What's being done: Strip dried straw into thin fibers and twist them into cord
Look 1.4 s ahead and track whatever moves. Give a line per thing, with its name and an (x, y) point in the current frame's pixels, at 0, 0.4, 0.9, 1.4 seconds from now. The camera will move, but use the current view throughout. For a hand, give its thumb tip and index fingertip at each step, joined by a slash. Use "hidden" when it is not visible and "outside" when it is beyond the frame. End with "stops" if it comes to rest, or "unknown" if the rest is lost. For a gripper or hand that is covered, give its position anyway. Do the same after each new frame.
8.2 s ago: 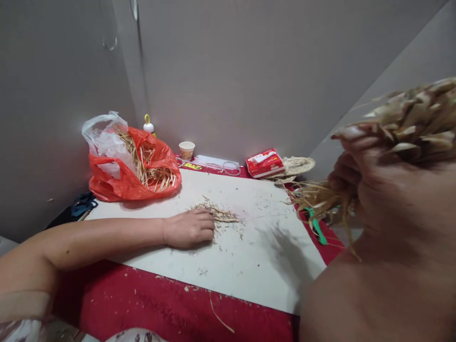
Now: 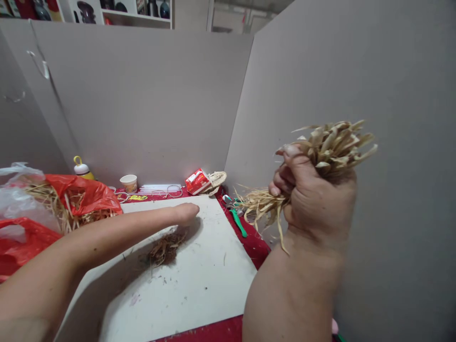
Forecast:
bundle of dried straw: (310, 166) (308, 167) (295, 169) (245, 204)
left hand: (190, 221)/(194, 219) (202, 223)/(203, 224) (212, 183)/(211, 184) (209, 170)/(208, 168)
right hand: (286, 148)/(286, 153) (284, 146)/(284, 154) (279, 146)/(279, 155) (238, 188)/(238, 189)

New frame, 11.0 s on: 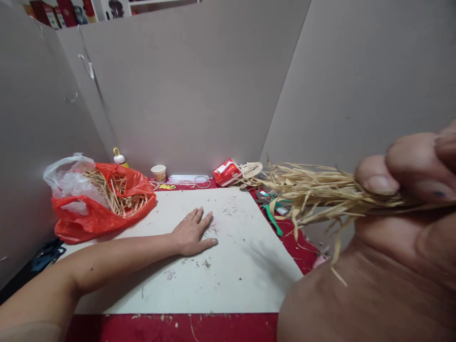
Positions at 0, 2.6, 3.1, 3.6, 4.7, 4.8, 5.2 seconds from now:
bundle of dried straw: hidden hidden hidden (221, 179) (198, 199) stops
left hand: (219, 244)/(213, 214) (178, 245)/(191, 236) (120, 247)/(123, 229) (120, 227)/(124, 232) (200, 167)/(207, 174) (199, 166)/(205, 176) (196, 163)/(201, 173)

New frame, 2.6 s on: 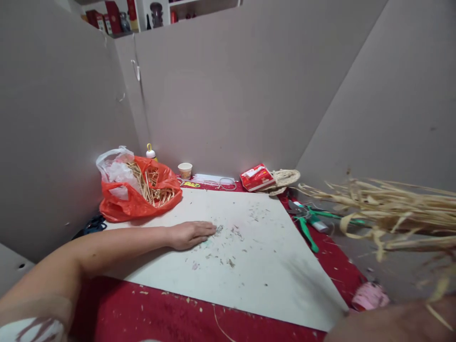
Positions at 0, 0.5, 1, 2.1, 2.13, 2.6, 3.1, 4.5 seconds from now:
bundle of dried straw: hidden hidden (277, 181) (235, 198) (234, 197) (232, 198) (226, 195) (214, 192)
left hand: (209, 240)/(220, 234) (153, 232)/(153, 217) (156, 214)/(158, 219) (242, 166)/(247, 174) (241, 165)/(244, 176) (235, 162)/(238, 172) unknown

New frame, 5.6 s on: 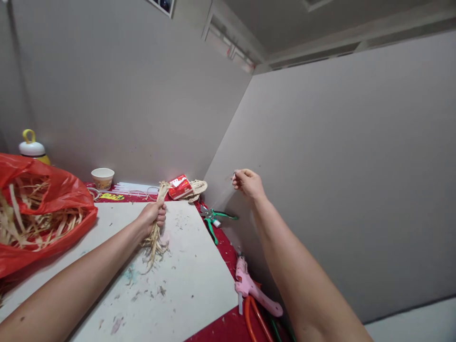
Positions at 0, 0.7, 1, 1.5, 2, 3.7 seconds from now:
bundle of dried straw: (156, 224) (180, 229) (182, 236) (175, 226) (164, 215) (191, 210)
left hand: (166, 202)/(163, 207) (186, 200)/(188, 210) (193, 207)/(193, 219) (194, 208)/(189, 220) (176, 220)/(173, 215) (201, 214)/(198, 219)
right hand: (234, 172)/(234, 176) (208, 203)/(213, 209) (204, 204)/(206, 209) (207, 213)/(209, 219) (207, 222)/(208, 227) unknown

